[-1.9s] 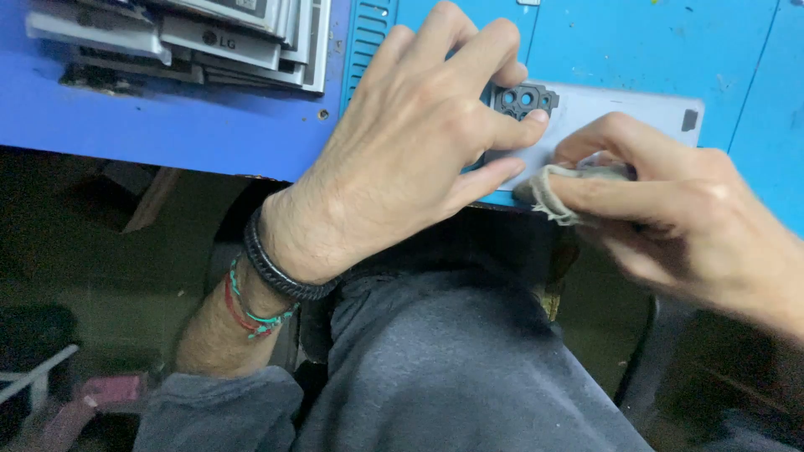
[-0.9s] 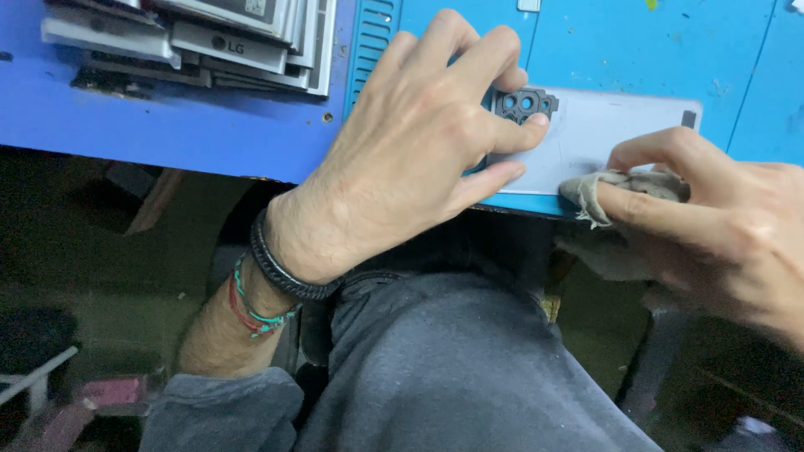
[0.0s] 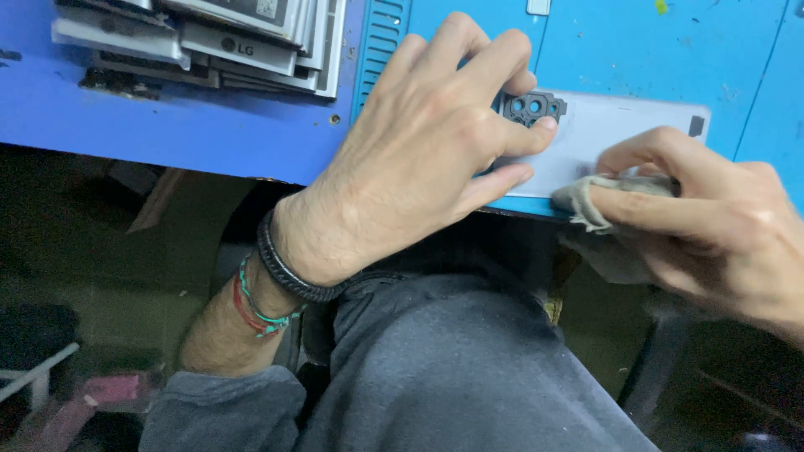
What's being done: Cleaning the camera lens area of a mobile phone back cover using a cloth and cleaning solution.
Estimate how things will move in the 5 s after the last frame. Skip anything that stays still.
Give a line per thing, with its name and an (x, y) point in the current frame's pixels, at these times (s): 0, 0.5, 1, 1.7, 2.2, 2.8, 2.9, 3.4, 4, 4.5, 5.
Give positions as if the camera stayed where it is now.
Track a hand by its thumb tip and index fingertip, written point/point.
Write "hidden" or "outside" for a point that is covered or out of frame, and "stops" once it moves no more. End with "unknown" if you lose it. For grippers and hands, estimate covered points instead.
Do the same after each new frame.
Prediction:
grey cleaning cloth: (603, 205) (609, 207) (586, 204) (608, 205) (617, 208) (616, 207) (582, 205) (607, 207) (574, 205) (612, 196) (606, 205)
left hand: (526, 167)/(538, 133) (531, 156)/(540, 136) (530, 164)/(539, 133) (532, 164)/(538, 134) (526, 170)/(536, 137) (529, 164)/(539, 133) (540, 152)/(531, 139) (530, 160)/(539, 132) (536, 155)/(535, 137) (532, 161)/(539, 133) (515, 173)/(538, 140)
right hand: (616, 212)/(577, 200) (621, 211)/(587, 201) (604, 211)/(560, 201) (617, 222)/(588, 194) (626, 224)/(593, 203) (623, 216)/(584, 204) (593, 220)/(557, 204) (628, 222)/(581, 204) (593, 215)/(557, 201) (588, 210)/(585, 183) (605, 231)/(590, 204)

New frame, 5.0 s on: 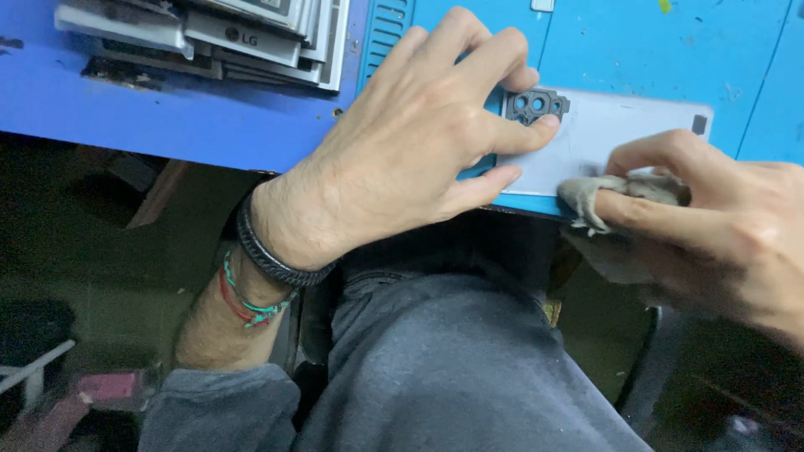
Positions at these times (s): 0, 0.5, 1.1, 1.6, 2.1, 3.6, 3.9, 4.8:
grey cleaning cloth: (607, 203) (554, 200) (556, 199) (538, 197) (539, 196) (575, 213) (568, 210) (536, 196)
left hand: (516, 170)/(540, 136) (515, 132)/(541, 137) (525, 130)/(538, 135) (521, 132)/(539, 136) (521, 134)/(534, 137) (512, 128)/(527, 149) (516, 130)/(519, 155) (519, 130)/(517, 152)
right hand: (606, 229)/(591, 201) (598, 203)/(539, 201) (574, 218)/(545, 206) (579, 201)/(524, 186) (562, 195)/(517, 193) (597, 216)/(565, 205) (593, 192)/(554, 193) (553, 190)/(531, 195)

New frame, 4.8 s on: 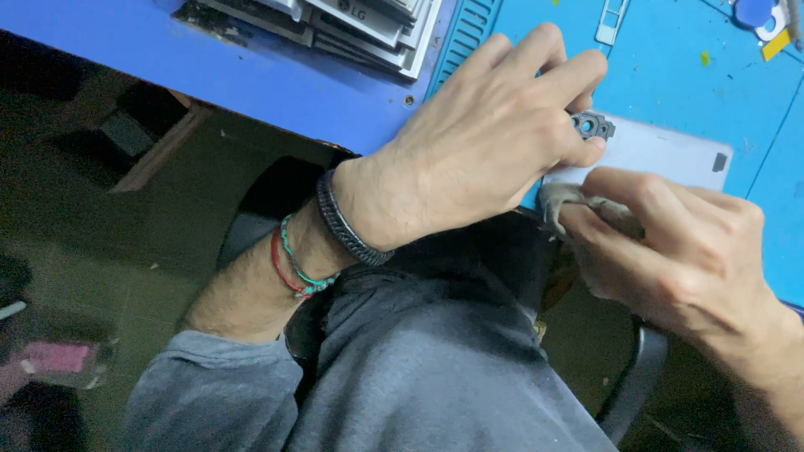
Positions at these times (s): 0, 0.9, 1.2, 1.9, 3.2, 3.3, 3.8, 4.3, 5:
grey cleaning cloth: (573, 211) (594, 227) (595, 230) (602, 230) (575, 214) (576, 219) (564, 217) (564, 196) (562, 219)
left hand: (573, 147)/(566, 167) (578, 148)/(566, 165) (586, 150)/(562, 164) (583, 153)/(561, 166) (549, 134)/(555, 160) (564, 139)/(552, 162) (555, 134)/(552, 158) (558, 138)/(556, 163) (579, 151)/(553, 162)
right hand: (588, 208)/(569, 210) (591, 233)/(580, 216) (590, 233)/(580, 221) (623, 227)/(586, 209) (592, 216)/(565, 211) (593, 229)/(570, 222) (592, 224)/(560, 225) (599, 204)/(563, 205) (604, 237)/(554, 210)

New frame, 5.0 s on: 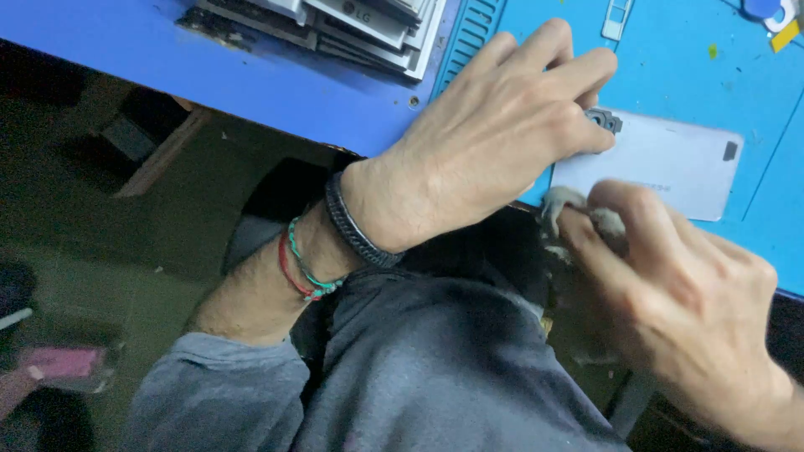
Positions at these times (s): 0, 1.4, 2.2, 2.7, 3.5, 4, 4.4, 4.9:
grey cleaning cloth: (573, 218) (592, 223) (573, 195) (578, 213) (588, 221) (593, 226) (596, 221) (601, 224)
left hand: (591, 151)/(564, 162) (592, 145)/(581, 159) (586, 146)/(573, 161) (590, 145)/(573, 161) (570, 138)/(565, 163) (577, 140)/(568, 159) stops
right hand: (616, 236)/(565, 209) (617, 239)/(576, 210) (625, 201)/(574, 200) (596, 215)/(575, 203) (627, 255)/(574, 211) (630, 236)/(584, 219) (634, 225)/(589, 214) (619, 243)/(598, 215)

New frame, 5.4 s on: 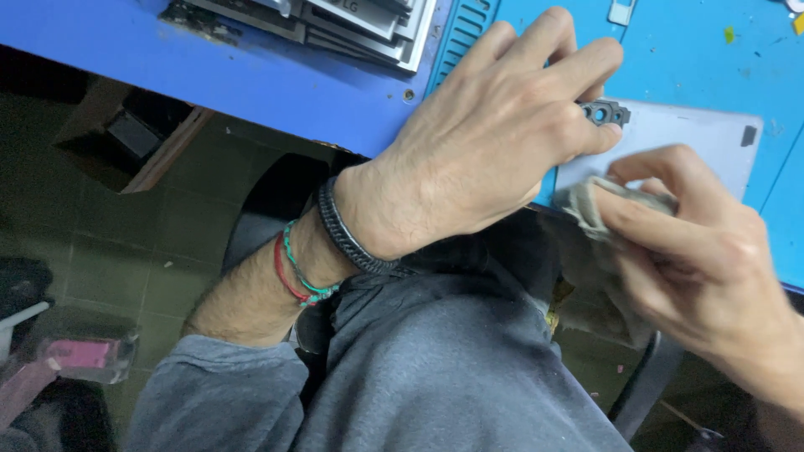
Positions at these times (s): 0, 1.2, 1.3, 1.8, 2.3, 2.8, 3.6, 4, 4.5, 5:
grey cleaning cloth: (599, 213) (592, 208) (630, 213) (609, 180) (641, 188) (652, 211) (607, 197) (601, 198) (595, 205) (587, 191)
left hand: (580, 129)/(577, 151) (566, 123)/(582, 144) (580, 125)/(603, 141) (570, 119)/(605, 136) (563, 109)/(583, 135) (569, 109)/(582, 140) (566, 200)/(644, 74) (570, 185)/(581, 124) (563, 204)/(579, 120) (565, 195)/(578, 123)
right hand: (611, 227)/(588, 198) (619, 208)/(582, 205) (651, 238)/(614, 208) (637, 186)/(589, 180) (645, 190)/(616, 172) (673, 182)/(626, 155) (612, 210)/(580, 186) (620, 204)/(587, 189) (609, 222)/(585, 210) (633, 218)/(581, 201)

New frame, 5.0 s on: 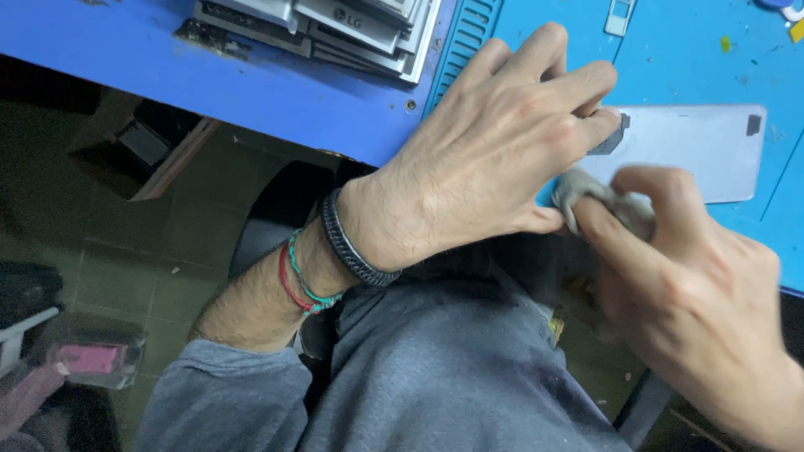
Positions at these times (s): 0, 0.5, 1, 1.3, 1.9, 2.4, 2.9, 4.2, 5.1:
grey cleaning cloth: (590, 201) (590, 195) (637, 213) (635, 207) (619, 201) (619, 198) (611, 196) (642, 246) (642, 298)
pale lavender phone back cover: (662, 156) (664, 157) (674, 136) (671, 140) (670, 145) (666, 152) (666, 156) (666, 157) (672, 153)
left hand: (568, 205)/(580, 135) (569, 204)/(584, 131) (578, 221)/(590, 122) (580, 224)/(583, 129) (577, 225)/(586, 124) (579, 225)/(582, 126) (576, 226)/(585, 127) (565, 233)/(597, 127) (567, 239)/(604, 122)
right hand: (636, 228)/(584, 210) (615, 211)/(580, 198) (664, 209)/(624, 192) (657, 205)/(624, 182) (639, 207)/(606, 187) (633, 203)/(611, 185) (628, 203)/(602, 187) (648, 243)/(631, 214) (666, 294)/(634, 275)

